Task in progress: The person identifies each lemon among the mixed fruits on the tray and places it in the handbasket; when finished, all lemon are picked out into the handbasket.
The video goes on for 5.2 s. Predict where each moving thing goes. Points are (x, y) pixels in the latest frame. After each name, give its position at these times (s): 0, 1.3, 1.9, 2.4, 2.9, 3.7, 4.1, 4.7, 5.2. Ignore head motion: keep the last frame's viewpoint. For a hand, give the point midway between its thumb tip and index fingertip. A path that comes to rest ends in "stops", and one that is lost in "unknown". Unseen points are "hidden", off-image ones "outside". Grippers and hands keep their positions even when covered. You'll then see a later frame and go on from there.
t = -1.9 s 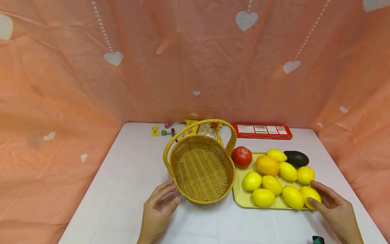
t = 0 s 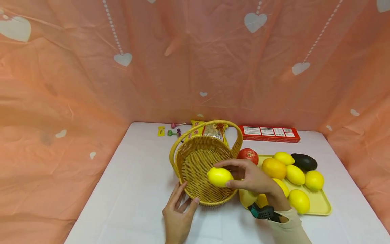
yellow lemon: (219, 177) (191, 158) stops
yellow lemon: (314, 180) (314, 180) (314, 180) (314, 185) (318, 185) (234, 182) (212, 191) (207, 190) (207, 190)
right hand: (218, 175) (262, 162) (316, 168) (312, 177) (314, 181) (235, 180) (210, 193) (221, 181) (265, 176)

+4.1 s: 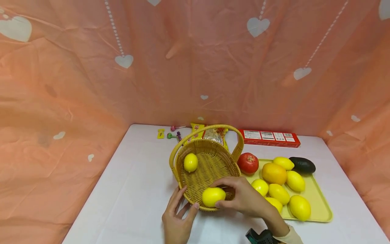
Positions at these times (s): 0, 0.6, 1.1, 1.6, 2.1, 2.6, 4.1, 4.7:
yellow lemon: (300, 207) (300, 207) (300, 207) (300, 207) (298, 208) (298, 209) (237, 184) (214, 196)
right hand: (209, 197) (221, 186) (265, 181) (293, 193) (301, 205) (300, 206) (237, 181) (212, 195)

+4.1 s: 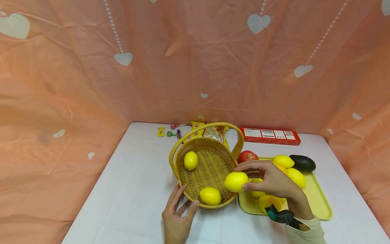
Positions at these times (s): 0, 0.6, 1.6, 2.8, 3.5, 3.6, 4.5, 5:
yellow lemon: (236, 182) (214, 194) (212, 177) stops
yellow lemon: (296, 178) (296, 178) (296, 178) (295, 177) (300, 175) (292, 175) (221, 195) (205, 194)
right hand: (237, 179) (212, 193) (249, 178) (294, 173) (299, 172) (291, 173) (218, 193) (201, 190)

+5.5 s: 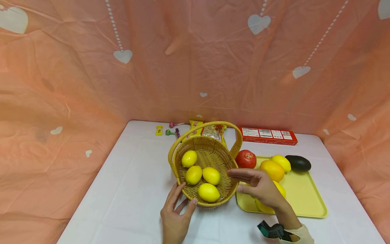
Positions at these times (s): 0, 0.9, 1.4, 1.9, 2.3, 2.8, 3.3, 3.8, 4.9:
yellow lemon: (278, 190) (278, 190) (275, 189) (278, 191) (274, 184) (239, 181) (224, 186) (206, 194) (208, 194)
right hand: (231, 180) (282, 185) (276, 189) (278, 189) (275, 182) (240, 179) (222, 186) (203, 192) (252, 181)

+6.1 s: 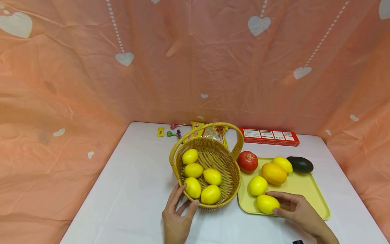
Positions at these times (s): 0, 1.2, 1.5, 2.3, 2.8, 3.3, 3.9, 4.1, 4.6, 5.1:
yellow lemon: (268, 204) (232, 185) (226, 188) stops
yellow lemon: (258, 186) (258, 186) (258, 186) (258, 186) (258, 186) (257, 185) (252, 187) (251, 188) (250, 190) (258, 182)
right hand: (268, 201) (229, 183) (221, 188) (226, 179) (250, 175) (258, 181) (251, 184) (251, 186) (249, 187) (257, 180)

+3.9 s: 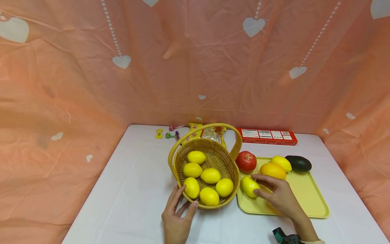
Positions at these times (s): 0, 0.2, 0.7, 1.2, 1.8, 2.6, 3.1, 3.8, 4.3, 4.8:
yellow lemon: (250, 187) (250, 188) (249, 190) (257, 181) (223, 178) (215, 161) stops
right hand: (250, 184) (250, 186) (248, 187) (256, 180) (222, 176) (211, 173) (258, 157) (278, 156) (277, 166) (280, 165)

